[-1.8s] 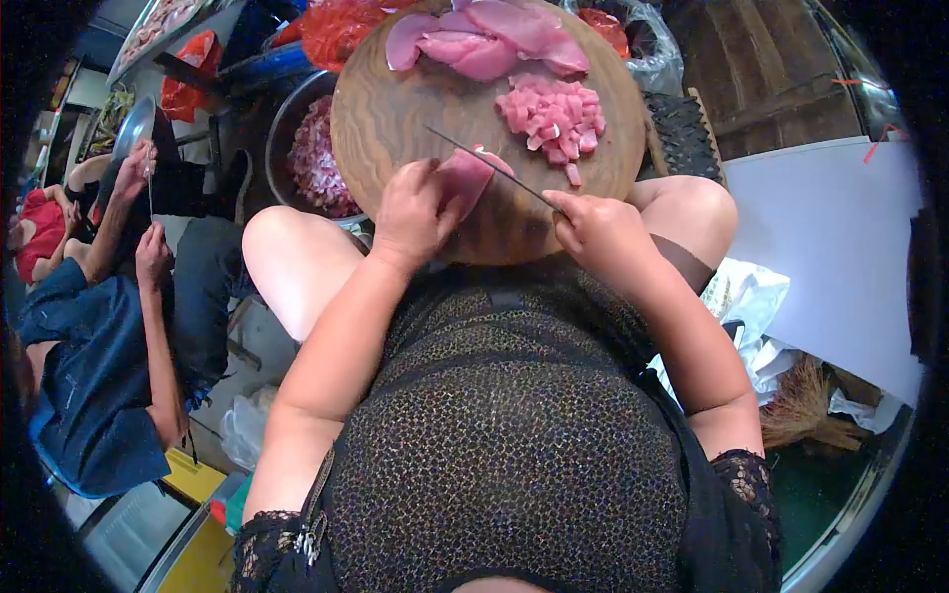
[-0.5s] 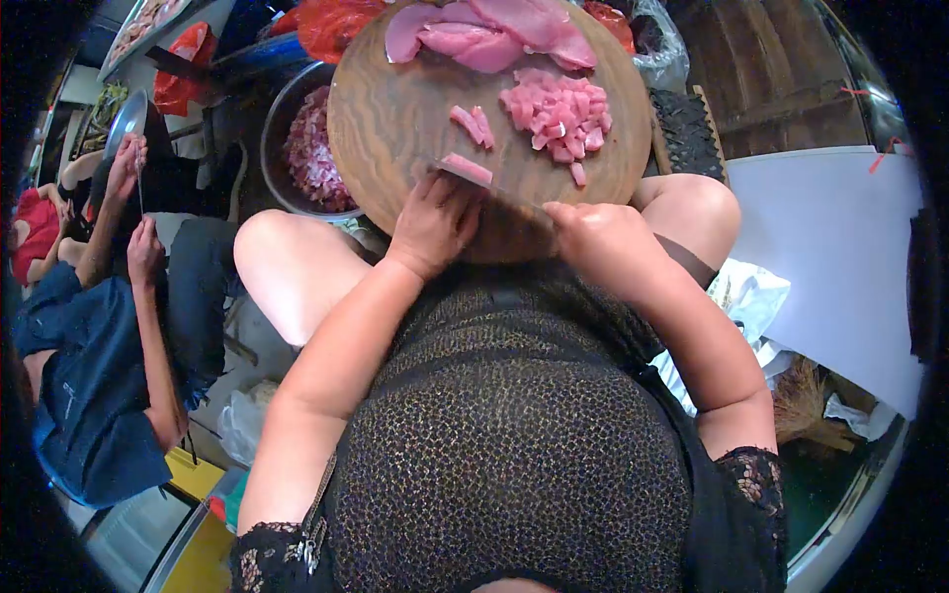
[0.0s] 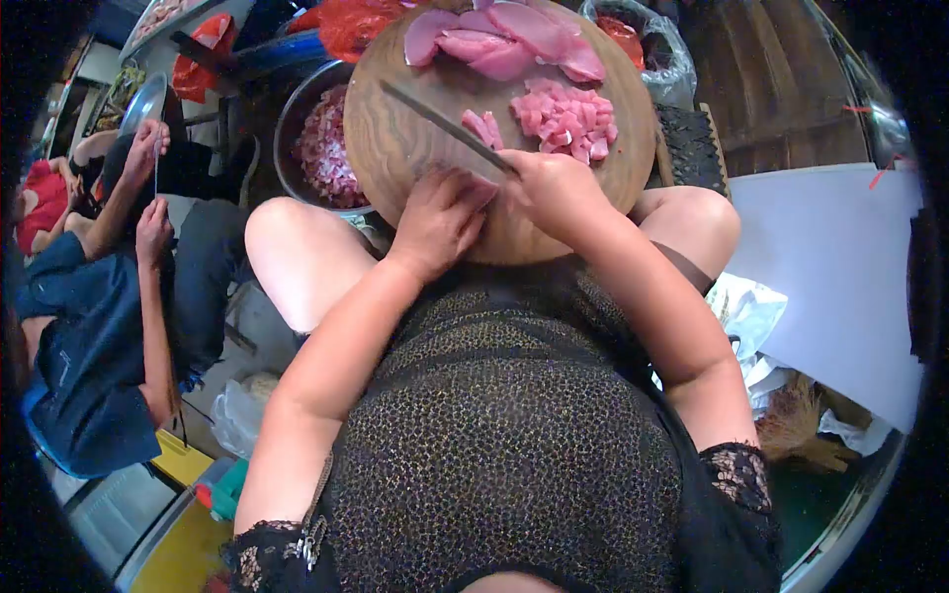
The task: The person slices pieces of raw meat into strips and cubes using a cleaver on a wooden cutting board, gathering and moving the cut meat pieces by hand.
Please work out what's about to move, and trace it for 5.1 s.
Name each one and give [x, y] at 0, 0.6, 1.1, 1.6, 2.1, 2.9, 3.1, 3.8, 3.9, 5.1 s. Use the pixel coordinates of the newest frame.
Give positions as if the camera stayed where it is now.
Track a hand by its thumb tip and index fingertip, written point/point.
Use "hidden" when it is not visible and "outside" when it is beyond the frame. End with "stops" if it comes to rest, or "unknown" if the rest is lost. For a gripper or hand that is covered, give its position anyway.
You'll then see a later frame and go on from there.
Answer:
cleaver: [445, 125] [460, 182] [468, 182] [458, 192] [453, 181] [426, 150] [447, 191] [422, 154] [425, 166] [425, 215]
raw meat slice: [474, 193] [462, 199] [465, 194] [460, 200] [461, 204] [462, 206] [454, 210] [445, 220] [445, 220] [442, 234]
left hand: [476, 211]/[487, 187] [472, 211]/[485, 191] [461, 225]/[480, 203] [460, 223]/[481, 202] [450, 229]/[460, 209] [450, 227]/[466, 206] [445, 232]/[458, 210] [425, 225]/[431, 204] [409, 224]/[411, 205] [421, 243]/[431, 227]
right hand: [509, 179]/[500, 162] [530, 231]/[531, 224] [538, 231]/[534, 217] [536, 241]/[533, 232] [527, 233]/[522, 217] [495, 203]/[484, 185] [520, 238]/[519, 226] [488, 216]/[484, 202] [493, 220]/[487, 202] [494, 259]/[500, 252]

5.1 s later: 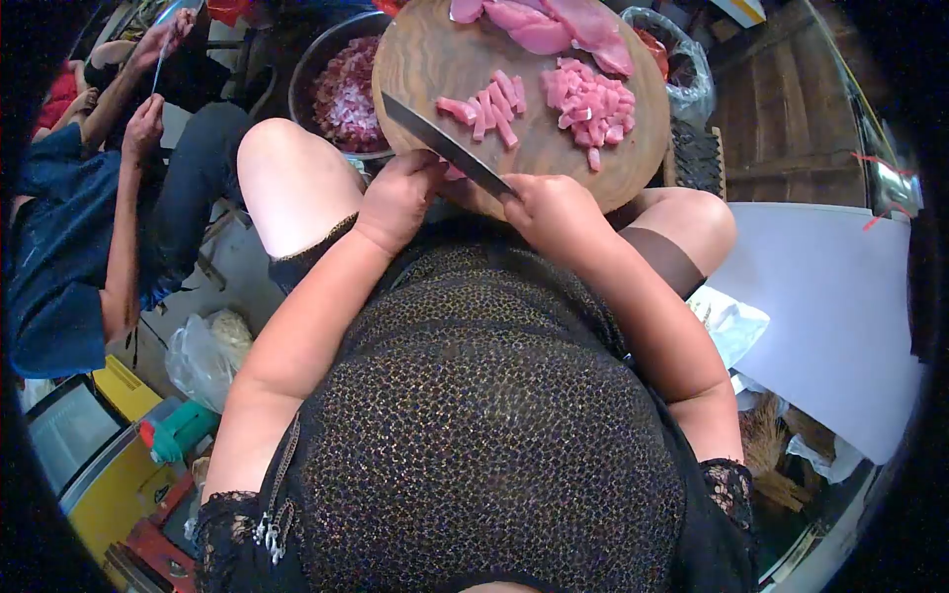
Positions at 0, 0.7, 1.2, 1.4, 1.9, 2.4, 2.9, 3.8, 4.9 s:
cleaver: [445, 145] [426, 87] [544, 76] [557, 84] [581, 100] [639, 126] [579, 125] [575, 127] [549, 165]
bunch of raw meat strips: hidden hidden hidden hidden [463, 131] [461, 132] [458, 133] [450, 92] [502, 171]
left hand: [430, 181]/[443, 166] [453, 172]/[446, 162] [479, 157]/[477, 144] [511, 91]/[538, 92] [430, 101]/[434, 91] [481, 143]/[495, 103] [428, 128]/[432, 105] [458, 105]/[457, 86] [491, 193]/[500, 166]
right hand: [505, 200]/[510, 199] [477, 147]/[474, 133] [572, 167]/[563, 142] [586, 178]/[581, 139] [607, 187]/[599, 163] [632, 197]/[623, 198] [597, 206]/[593, 185] [595, 211]/[594, 183] [596, 246]/[591, 217]

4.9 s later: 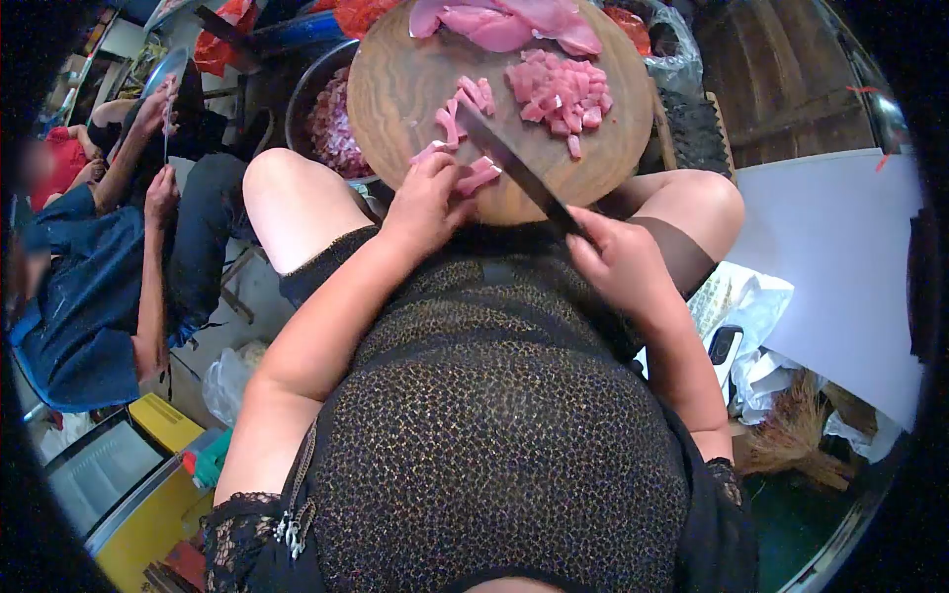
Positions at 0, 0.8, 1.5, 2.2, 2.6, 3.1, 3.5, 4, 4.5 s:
cleaver: [512, 163] [498, 186] [540, 175] [485, 194] [472, 187] [548, 191] [562, 144] [550, 156] [553, 154]
bunch of raw meat strips: hidden hidden [454, 124] [454, 124] [454, 124] [454, 123] [455, 166] [455, 176] [455, 176]
left hand: [469, 200]/[473, 172] [471, 197]/[478, 181] [429, 170]/[415, 166] [446, 183]/[433, 175] [447, 190]/[437, 178] [443, 123]/[457, 95] [441, 179]/[434, 169] [451, 129]/[440, 118] [458, 136]/[467, 121]
right hand: [574, 238]/[566, 208] [567, 238]/[560, 233] [601, 242]/[591, 230] [549, 249]/[544, 229] [541, 231]/[535, 225] [618, 245]/[607, 232] [610, 211]/[602, 196] [590, 218]/[589, 220] [591, 216]/[592, 223]

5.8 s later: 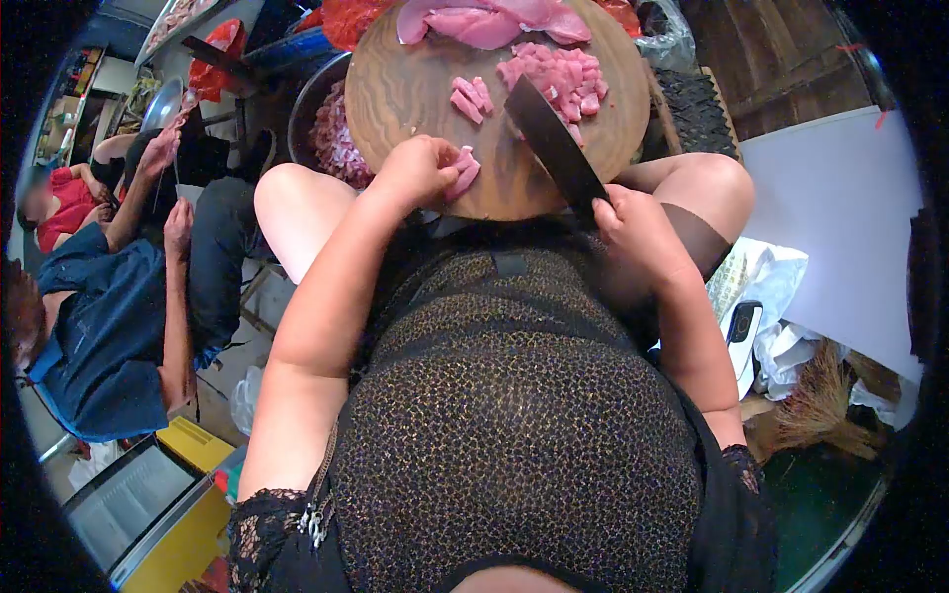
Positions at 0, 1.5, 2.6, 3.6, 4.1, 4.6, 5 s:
cleaver: [553, 145] [441, 144] [551, 135] [547, 132] [547, 133] [520, 132] [480, 143]
bunch of raw meat strips: [461, 173] [452, 143] hidden hidden hidden hidden hidden
bunch of raw meat strips: [472, 98] [472, 98] [466, 134] stops
left hand: [461, 169]/[455, 163] [457, 170]/[455, 158] [461, 150]/[457, 131] [459, 139]/[441, 142] [455, 129]/[442, 124] [459, 165]/[441, 132] [468, 153]/[466, 145]
right hand: [596, 201]/[595, 209] [499, 184]/[506, 193] [600, 189]/[598, 194] [595, 185]/[594, 189] [595, 188]/[596, 192] [577, 195]/[569, 185] [545, 192]/[542, 176]

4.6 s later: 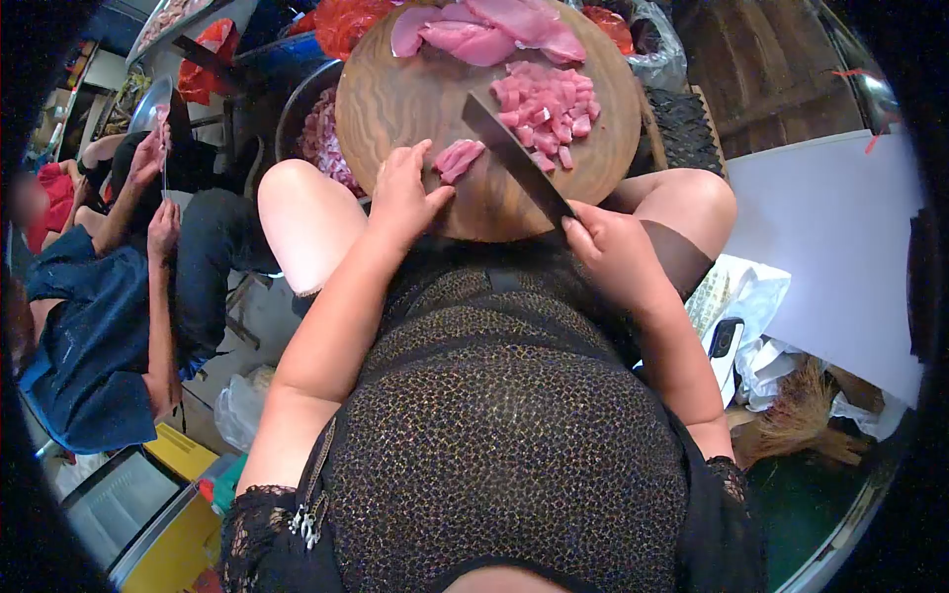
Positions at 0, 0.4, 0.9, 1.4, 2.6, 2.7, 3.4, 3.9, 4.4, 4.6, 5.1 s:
cleaver: [513, 156] [472, 165] [450, 136] [589, 49] [614, 33] [614, 32] [620, 32] [617, 22] [536, 122] [546, 108] [537, 108]
raw meat slice: [513, 16] [513, 16] [513, 16] [513, 16] [513, 16] [513, 16] [505, 12] [438, 41] [436, 87] [458, 154] [454, 164]
left hand: [449, 185]/[432, 151] [458, 173]/[457, 164] [458, 179]/[466, 161] [505, 112]/[512, 87] [539, 102]/[529, 60] [533, 76]/[531, 54] [511, 16]/[526, 3] [430, 16]/[429, 18] [412, 92]/[404, 64] [444, 176]/[434, 149] [425, 187]/[421, 180]
right hand: [568, 221]/[559, 210] [536, 217]/[533, 200] [508, 179]/[511, 179] [622, 98]/[617, 113] [621, 82]/[618, 87] [623, 82]/[617, 84] [627, 74]/[618, 74] [630, 73]/[621, 75] [576, 166]/[573, 171] [583, 154]/[578, 158] [579, 158]/[568, 151]

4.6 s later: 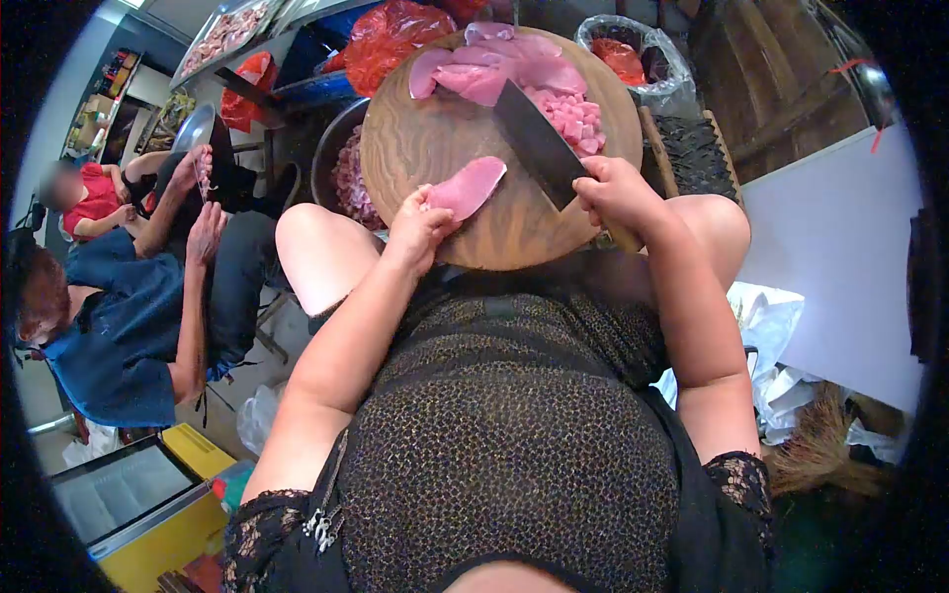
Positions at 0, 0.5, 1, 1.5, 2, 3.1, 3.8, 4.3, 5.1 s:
cleaver: [540, 142] [534, 143] [493, 172] [477, 175] [467, 166] [443, 165] [485, 186] [446, 144] [442, 177]
left hand: [452, 209]/[446, 184] [437, 218]/[434, 213] [479, 206]/[484, 190] [484, 208]/[490, 178] [481, 198]/[485, 171] [483, 204]/[482, 178] [477, 205]/[478, 186] [474, 207]/[479, 183] [470, 211]/[476, 190]
right hand: [575, 184]/[572, 188] [574, 189]/[565, 183] [546, 218]/[536, 189] [549, 220]/[538, 194] [537, 198]/[533, 186] [510, 193]/[510, 188] [561, 215]/[551, 200] [503, 174]/[496, 160] [510, 203]/[507, 200]

